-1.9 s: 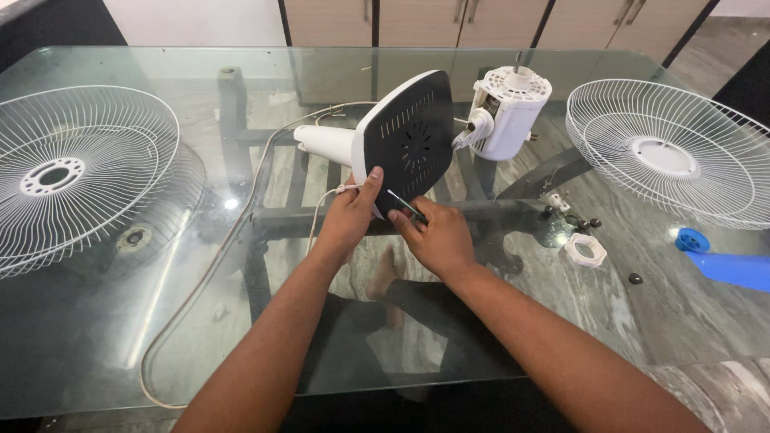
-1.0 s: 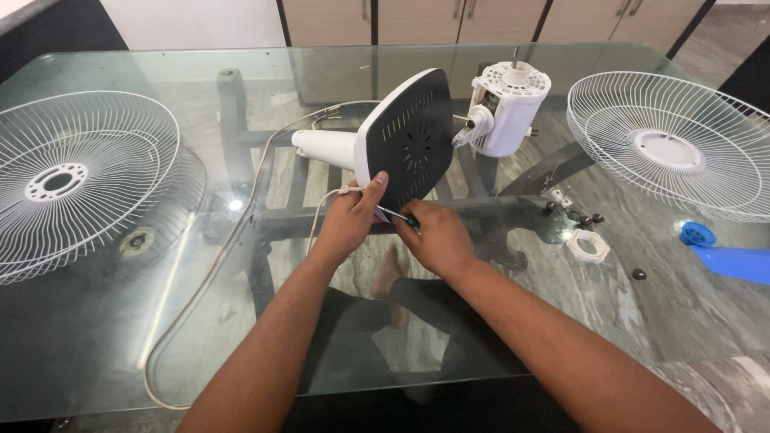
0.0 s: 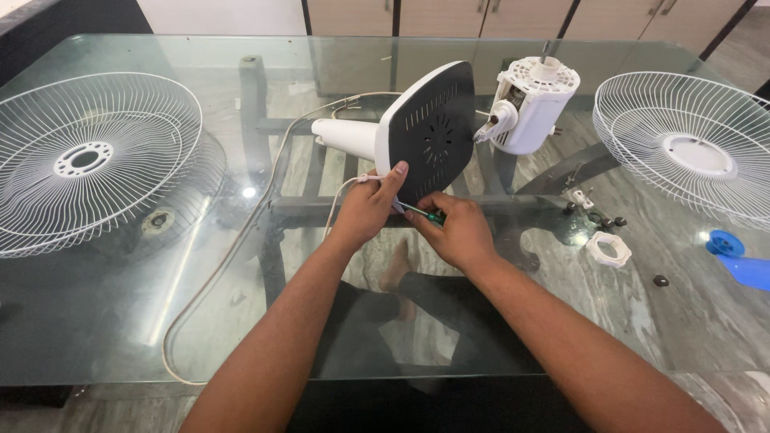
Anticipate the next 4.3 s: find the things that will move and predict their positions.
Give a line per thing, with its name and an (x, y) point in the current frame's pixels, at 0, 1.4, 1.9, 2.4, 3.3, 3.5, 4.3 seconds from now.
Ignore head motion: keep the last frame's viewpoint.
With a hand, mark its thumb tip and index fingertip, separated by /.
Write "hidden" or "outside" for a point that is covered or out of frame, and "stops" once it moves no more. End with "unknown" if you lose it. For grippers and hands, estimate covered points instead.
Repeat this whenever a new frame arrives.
white fan base with black bottom plate: (426, 136) (401, 131) stops
green-handled screwdriver: (427, 215) (534, 164) (537, 167) (540, 174) (618, 169) (593, 182) (577, 181)
left hand: (400, 164)/(405, 181) (349, 140)/(351, 178) (350, 140)/(354, 175) stops
right hand: (411, 216)/(421, 208) (524, 167)/(528, 161) (529, 173)/(534, 169) (530, 184)/(537, 178) (594, 183)/(600, 182) (576, 204)/(579, 196) (566, 195)/(567, 199)

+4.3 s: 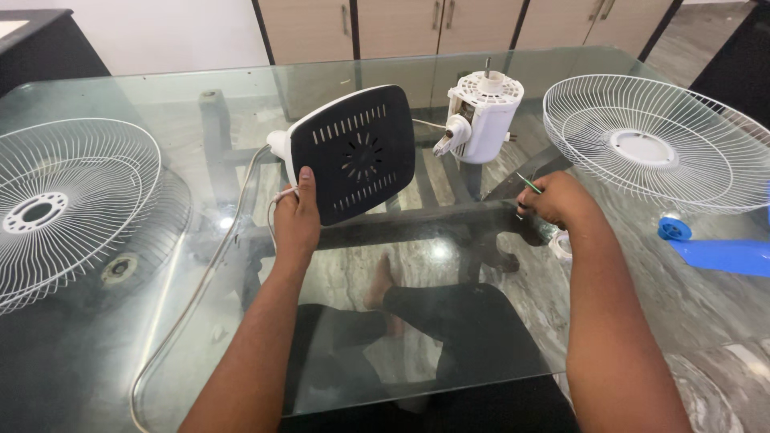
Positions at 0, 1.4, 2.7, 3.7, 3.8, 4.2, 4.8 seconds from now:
green-handled screwdriver: (532, 185) (487, 196) (426, 200) (421, 202) (420, 201) (424, 204) (419, 209)
small black rubber foot: hidden hidden (411, 211) (405, 215) (404, 214) (401, 210) (392, 211)
left hand: (305, 170)/(312, 198) (375, 234)/(374, 258) (399, 219)/(400, 210) (401, 226)/(401, 217) (401, 225)/(400, 218) (398, 222)/(396, 215) (394, 220)/(388, 204)
right hand: (524, 199)/(525, 204) (477, 213)/(485, 213) (420, 194)/(406, 211) (411, 199)/(408, 221) (413, 200)/(409, 220) (410, 206)/(406, 213) (401, 214)/(392, 211)

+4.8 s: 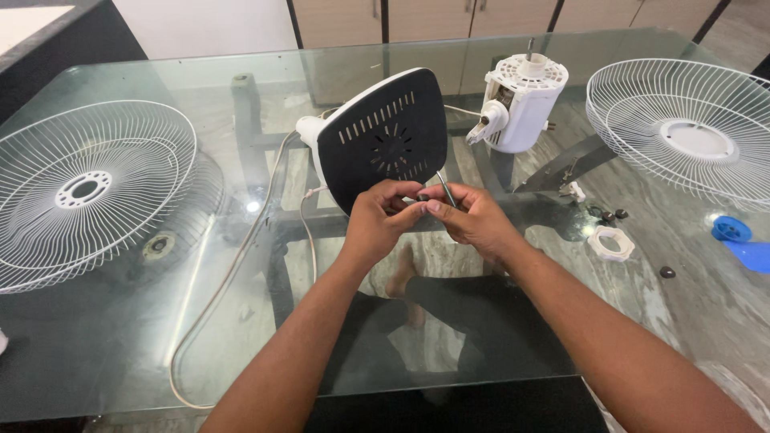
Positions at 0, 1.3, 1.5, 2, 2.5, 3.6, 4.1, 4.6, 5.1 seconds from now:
white fan base with black bottom plate: (381, 142) (381, 142) (381, 142) (371, 127) (368, 128) (374, 127) (374, 134) stops
green-handled screwdriver: (450, 196) (404, 156) (360, 130) (348, 137) (350, 129) (354, 123) (370, 140) (361, 135) (356, 135)
small black rubber foot: (422, 197) (378, 161) (334, 134) (325, 136) (327, 138) hidden (326, 134) stops
left hand: (424, 206)/(419, 190) (366, 173)/(376, 153) (307, 143)/(307, 120) (298, 131)/(312, 112) (309, 138)/(319, 123) (316, 134)/(321, 120) (319, 138)/(324, 115) (327, 148)/(323, 119) (330, 148)/(324, 118)
right hand: (432, 201)/(422, 198) (384, 167)/(391, 165) (341, 141)/(350, 134) (333, 141)/(334, 129) (338, 143)/(340, 133) (330, 140)/(350, 145) (363, 147)/(359, 134) (353, 144)/(359, 133) (347, 146)/(351, 133)

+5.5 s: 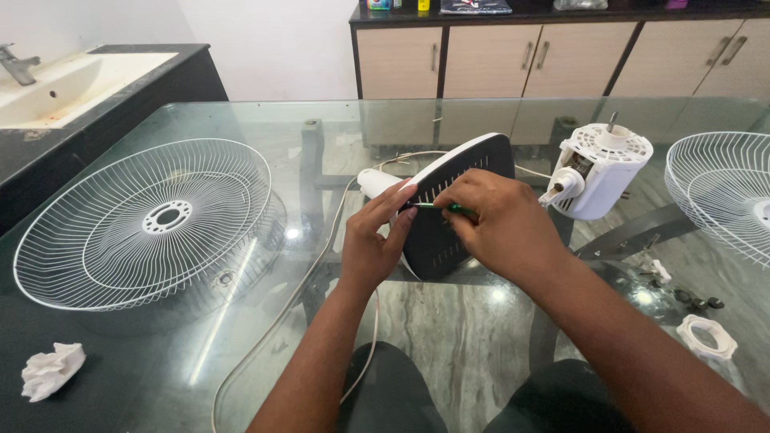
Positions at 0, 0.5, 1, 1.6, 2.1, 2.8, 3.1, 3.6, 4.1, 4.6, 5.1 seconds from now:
right hand: (449, 217)/(442, 203) (450, 217)/(444, 202) (436, 219)/(440, 208) (436, 219)/(443, 207) (436, 214)/(453, 209) (432, 218)/(447, 199) (435, 221)/(454, 212) (436, 224)/(454, 213) (443, 224)/(452, 203) (433, 229)/(446, 206) (436, 228)/(452, 216)

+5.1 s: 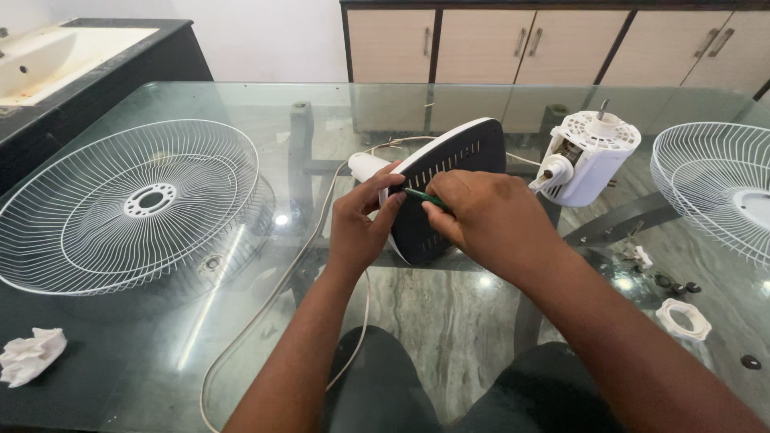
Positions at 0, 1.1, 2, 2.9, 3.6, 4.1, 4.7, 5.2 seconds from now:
white fan base with black bottom plate: (445, 186) (446, 184) (424, 158) (432, 172) (426, 183) (432, 193) stops
small black rubber foot: (398, 189) (399, 188) (388, 184) (382, 189) (383, 177) stops
left hand: (400, 198)/(401, 179) (403, 198)/(398, 167) (388, 191)/(381, 156) (389, 199)/(388, 157) (383, 187)/(379, 148) (385, 187)/(383, 153) stops
right hand: (425, 212)/(441, 200) (427, 214)/(444, 196) (427, 207)/(434, 186) (425, 210)/(429, 191) (417, 209)/(420, 188) (431, 213)/(434, 186) (425, 202)/(430, 179) (424, 206)/(424, 181)

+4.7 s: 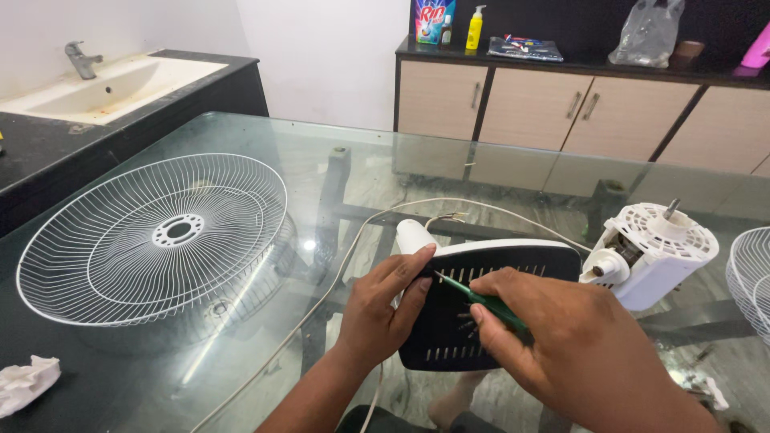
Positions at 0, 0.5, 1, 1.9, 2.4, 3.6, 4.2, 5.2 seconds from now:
green-handled screwdriver: (484, 302) (481, 303) (483, 307) (479, 304) (459, 295) (457, 291) (456, 298) (471, 307)
right hand: (476, 321)/(484, 291) (473, 323)/(477, 291) (476, 324)/(479, 287) (472, 321)/(475, 291) (467, 332)/(472, 301) (463, 305)/(487, 319) (467, 333)/(473, 308) (458, 321)/(476, 292)

